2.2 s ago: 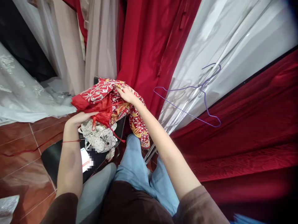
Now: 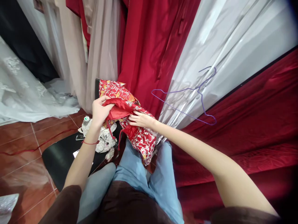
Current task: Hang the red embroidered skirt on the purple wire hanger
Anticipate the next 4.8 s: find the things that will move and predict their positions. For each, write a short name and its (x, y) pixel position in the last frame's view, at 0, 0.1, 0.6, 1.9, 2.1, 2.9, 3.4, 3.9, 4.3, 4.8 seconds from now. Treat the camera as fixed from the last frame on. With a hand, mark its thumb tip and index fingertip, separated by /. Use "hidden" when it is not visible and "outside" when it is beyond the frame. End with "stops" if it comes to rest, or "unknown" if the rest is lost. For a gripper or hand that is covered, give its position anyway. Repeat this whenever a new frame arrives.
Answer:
red embroidered skirt: (133, 124) (132, 126) (128, 129) (133, 127) (131, 130) (145, 129) (161, 133) (167, 125) (172, 128) (170, 128)
left hand: (113, 104)/(111, 104) (112, 103)/(111, 103) (105, 102)/(104, 101) (106, 103)/(104, 102) (107, 104)/(106, 102) (127, 103)/(124, 106) (154, 97)/(150, 99) (159, 93)/(152, 91) (169, 94)/(160, 96) (156, 98)/(151, 98)
right hand: (133, 122)/(130, 122) (133, 126)/(132, 125) (140, 160)/(128, 155) (156, 127)/(158, 127) (151, 130)/(151, 130) (177, 112)/(171, 108) (190, 140)/(185, 134) (199, 133)/(197, 131) (214, 133)/(212, 134) (206, 133)/(203, 134)

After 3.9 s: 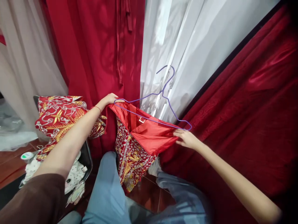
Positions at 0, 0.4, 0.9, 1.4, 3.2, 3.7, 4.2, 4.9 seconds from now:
red embroidered skirt: (140, 140) (143, 144) (141, 145) (139, 144) (161, 156) (163, 160) (163, 155) (154, 145)
purple wire hanger: (156, 107) (156, 107) (156, 107) (156, 107) (165, 110) (166, 110) (163, 109) (157, 106)
left hand: (124, 102)/(115, 102) (131, 104)/(121, 107) (118, 110)/(114, 110) (110, 105)/(110, 106) (127, 107)/(127, 105) (127, 108)/(127, 106) (125, 107)/(124, 105) (121, 103)/(121, 102)
right hand: (175, 140)/(174, 138) (190, 140)/(188, 141) (182, 141)/(179, 142) (176, 138)/(175, 140) (220, 166)/(216, 162) (195, 148)/(195, 145) (236, 135)/(223, 140) (167, 114)/(183, 122)

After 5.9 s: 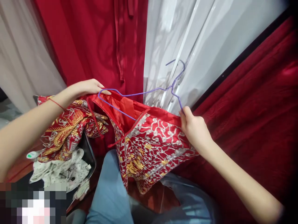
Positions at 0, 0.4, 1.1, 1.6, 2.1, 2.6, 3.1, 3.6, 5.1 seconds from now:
red embroidered skirt: (147, 143) (147, 141) (150, 146) (158, 146) (152, 140) (147, 141) (143, 136) (140, 136) (138, 137)
purple wire hanger: (161, 101) (162, 100) (160, 104) (165, 106) (164, 104) (166, 103) (168, 98) (173, 95) (167, 100)
right hand: (180, 114)/(179, 115) (183, 113)/(182, 112) (179, 120)/(179, 115) (188, 120)/(187, 110) (176, 126)/(178, 123) (163, 120)/(163, 115) (152, 108)/(151, 107) (144, 107)/(142, 110) (131, 85)/(134, 81)

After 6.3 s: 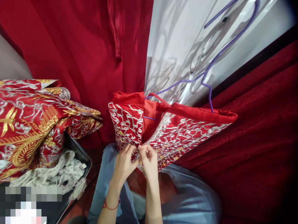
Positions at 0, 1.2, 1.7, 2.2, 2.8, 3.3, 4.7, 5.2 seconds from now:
red embroidered skirt: (161, 132) (164, 136) (171, 144) (190, 160) (179, 144) (177, 141) (167, 135) (173, 140)
left hand: (135, 150)/(135, 151) (116, 106)/(110, 97) (118, 84)/(116, 93) (120, 78)/(116, 91) (133, 81)/(132, 88) (135, 89)/(132, 89) (122, 97)/(124, 101) (128, 87)/(127, 88)
right hand: (140, 145)/(140, 152) (235, 122)/(237, 109) (255, 131)/(249, 139) outside (290, 125)/(279, 126) (266, 132)/(261, 136) (245, 130)/(251, 130) (295, 155)/(267, 151)

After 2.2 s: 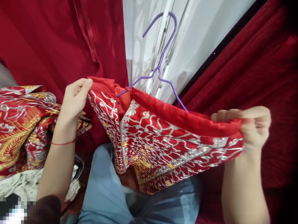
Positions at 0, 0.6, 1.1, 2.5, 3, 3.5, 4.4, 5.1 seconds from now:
red embroidered skirt: (151, 138) (151, 130) (151, 129) (144, 125) (146, 127) (149, 128) (142, 125) (143, 129)
left hand: (92, 79)/(94, 90) (110, 81)/(112, 88) (113, 88)/(111, 89) (104, 96)/(107, 100) (107, 87)/(108, 88) (102, 86)/(103, 92) (101, 81)/(100, 92) (98, 87)/(102, 90)
right hand: (242, 121)/(236, 124) (220, 103)/(218, 106) (207, 111)/(210, 116) (197, 112)/(198, 111) (212, 121)/(209, 125) (199, 102)/(202, 104) (182, 107)/(192, 113) (196, 114)/(193, 116)

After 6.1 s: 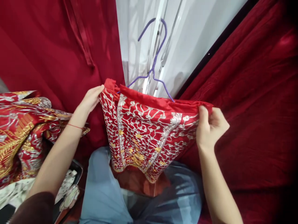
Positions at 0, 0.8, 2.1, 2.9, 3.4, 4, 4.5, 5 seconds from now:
red embroidered skirt: (144, 131) (146, 130) (142, 133) (147, 131) (141, 134) (142, 135) (141, 134) (129, 137)
left hand: (103, 87)/(106, 89) (102, 103)/(100, 95) (97, 96)/(99, 96) (99, 84)/(104, 92) (121, 103)/(120, 92) (121, 98)/(121, 98) (112, 101)/(112, 98) (101, 98)/(106, 97)
right hand: (203, 109)/(199, 110) (197, 135)/(196, 140) (198, 115)/(201, 119) (215, 109)/(210, 123) (191, 120)/(193, 115) (193, 123)/(203, 120) (193, 104)/(201, 105) (117, 103)/(114, 100)

